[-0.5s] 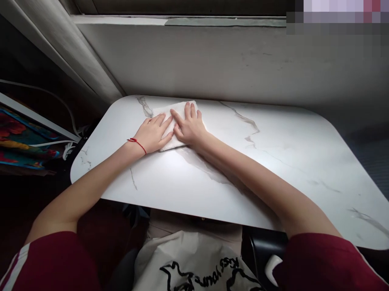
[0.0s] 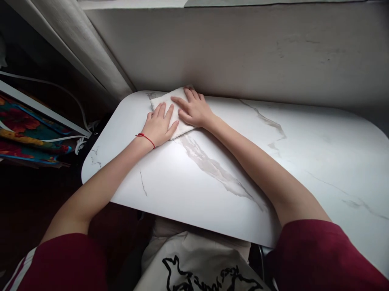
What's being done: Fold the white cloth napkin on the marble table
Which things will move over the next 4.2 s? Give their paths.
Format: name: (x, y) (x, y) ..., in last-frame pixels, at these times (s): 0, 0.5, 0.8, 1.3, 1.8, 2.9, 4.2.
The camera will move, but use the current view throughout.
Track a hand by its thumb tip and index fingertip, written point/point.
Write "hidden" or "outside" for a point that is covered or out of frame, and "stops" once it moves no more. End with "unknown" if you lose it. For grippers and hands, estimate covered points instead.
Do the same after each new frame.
folded white cloth napkin: (175, 112) (174, 114) (172, 121) (161, 135) (128, 180) (136, 113) (144, 107)
left hand: (177, 122)/(173, 105) (174, 122)/(173, 111) (167, 112)/(161, 104) (167, 123)/(159, 112) (135, 181)/(127, 155) (161, 117)/(166, 103) (168, 99)/(171, 92)
right hand: (177, 110)/(172, 96) (177, 114)/(170, 98) (171, 121)/(167, 102) (158, 142)/(155, 115) (126, 191)/(120, 161) (140, 118)/(136, 100) (150, 108)/(142, 93)

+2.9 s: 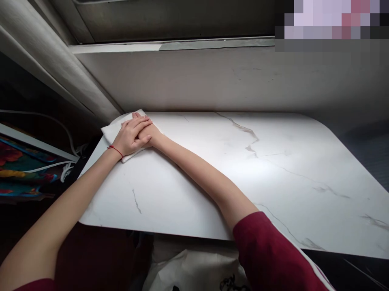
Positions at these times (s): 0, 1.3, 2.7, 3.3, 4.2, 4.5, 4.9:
folded white cloth napkin: (126, 134) (134, 127) (176, 192) (171, 191) (195, 135) (201, 125) (201, 125)
left hand: (150, 136)/(154, 122) (155, 119)/(158, 112) (195, 215)/(192, 178) (176, 197)/(168, 171) (201, 135)/(197, 122) (205, 123)/(203, 112) (207, 124)/(204, 113)
right hand: (131, 137)/(127, 122) (140, 128)/(131, 115) (161, 211)/(156, 181) (163, 208)/(148, 191) (188, 143)/(179, 131) (195, 130)/(188, 120) (195, 129)/(190, 122)

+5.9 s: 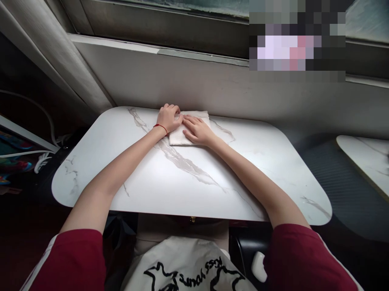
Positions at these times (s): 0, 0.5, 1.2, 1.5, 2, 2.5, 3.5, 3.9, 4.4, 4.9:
folded white cloth napkin: (189, 129) (203, 162) (239, 177) (236, 163) (231, 136) (234, 127) (248, 152) (278, 186) (265, 171) (248, 135)
left hand: (180, 115)/(180, 114) (201, 135)/(196, 138) (225, 165)/(227, 154) (228, 173)/(231, 150) (226, 139)/(226, 125) (227, 128)/(228, 119) (244, 153)/(244, 140) (262, 204)/(271, 176) (258, 183)/(260, 160) (240, 144)/(241, 128)
right hand: (183, 131)/(179, 121) (200, 167)/(192, 149) (239, 180)/(229, 161) (236, 164)/(225, 149) (229, 136)/(223, 127) (230, 126)/(225, 118) (247, 151)/(242, 139) (278, 193)/(274, 173) (269, 173)/(260, 160) (250, 135)/(241, 128)

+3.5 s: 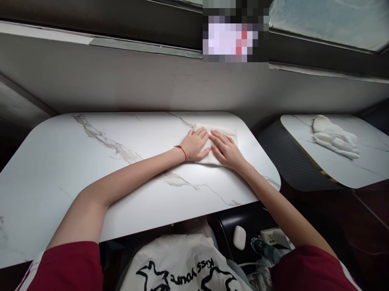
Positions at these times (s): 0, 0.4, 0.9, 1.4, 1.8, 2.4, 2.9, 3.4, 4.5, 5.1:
folded white cloth napkin: (213, 146) (240, 175) (229, 162) (212, 130) (209, 124) (223, 122) (227, 132) (247, 168) (209, 137) (203, 180)
left hand: (210, 148)/(209, 135) (230, 194)/(234, 165) (225, 175)/(224, 152) (206, 139)/(205, 124) (203, 133)/(202, 120) (217, 132)/(217, 119) (220, 148)/(220, 129) (239, 196)/(243, 173) (206, 148)/(204, 135) (199, 198)/(195, 178)
right hand: (212, 146)/(206, 135) (241, 181)/(234, 164) (232, 163)/(223, 153) (213, 130)/(205, 124) (209, 122)/(202, 118) (226, 120)/(218, 116) (228, 131)/(220, 124) (250, 169)/(242, 156) (206, 139)/(202, 130) (199, 186)/(194, 165)

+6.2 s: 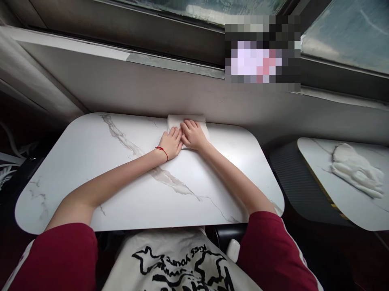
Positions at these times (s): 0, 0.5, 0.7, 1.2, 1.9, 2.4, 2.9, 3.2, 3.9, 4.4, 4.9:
folded white cloth napkin: (187, 132) (184, 137) (175, 157) (151, 187) (127, 175) (121, 137) (105, 135) (100, 149) (95, 165) (96, 164) (93, 202)
left hand: (182, 143)/(181, 130) (173, 149)/(174, 137) (157, 168)/(163, 157) (132, 198)/(136, 190) (121, 178)/(117, 160) (121, 133)/(122, 124) (107, 131)/(108, 129) (100, 142)/(98, 141) (96, 143)/(87, 145) (96, 144)/(90, 139) (74, 195)/(82, 178)
right hand: (182, 134)/(179, 127) (176, 139)/(176, 130) (164, 161)/(162, 148) (140, 203)/(126, 183) (114, 194)/(107, 180) (111, 148)/(104, 132) (94, 149)/(88, 133) (83, 164)/(77, 152) (69, 177)/(65, 168) (70, 177)/(68, 170) (77, 233)/(68, 205)

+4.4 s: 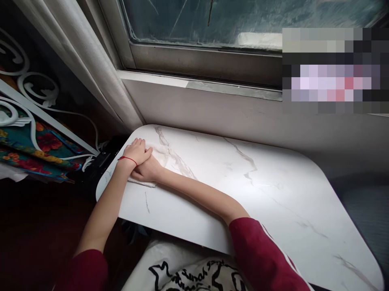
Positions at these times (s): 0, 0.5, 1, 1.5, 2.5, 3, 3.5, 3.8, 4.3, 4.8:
folded white cloth napkin: (147, 164) (143, 195) (143, 191) (154, 176) (188, 144) (196, 178) (197, 204) (198, 200) (223, 162) (235, 153)
left hand: (150, 148)/(146, 142) (134, 186)/(139, 173) (139, 177)/(141, 168) (151, 167)/(144, 158) (186, 137)/(187, 132) (198, 171)/(199, 159) (204, 185)/(203, 185) (202, 178)/(203, 179) (219, 154)/(222, 148) (230, 141)/(231, 140)
right hand: (130, 171)/(129, 164) (129, 217)/(126, 193) (137, 209)/(135, 190) (147, 190)/(144, 178) (180, 151)/(178, 140) (184, 183)/(183, 164) (184, 217)/(185, 192) (185, 209)/(185, 186) (209, 166)/(208, 156) (225, 154)/(222, 148)

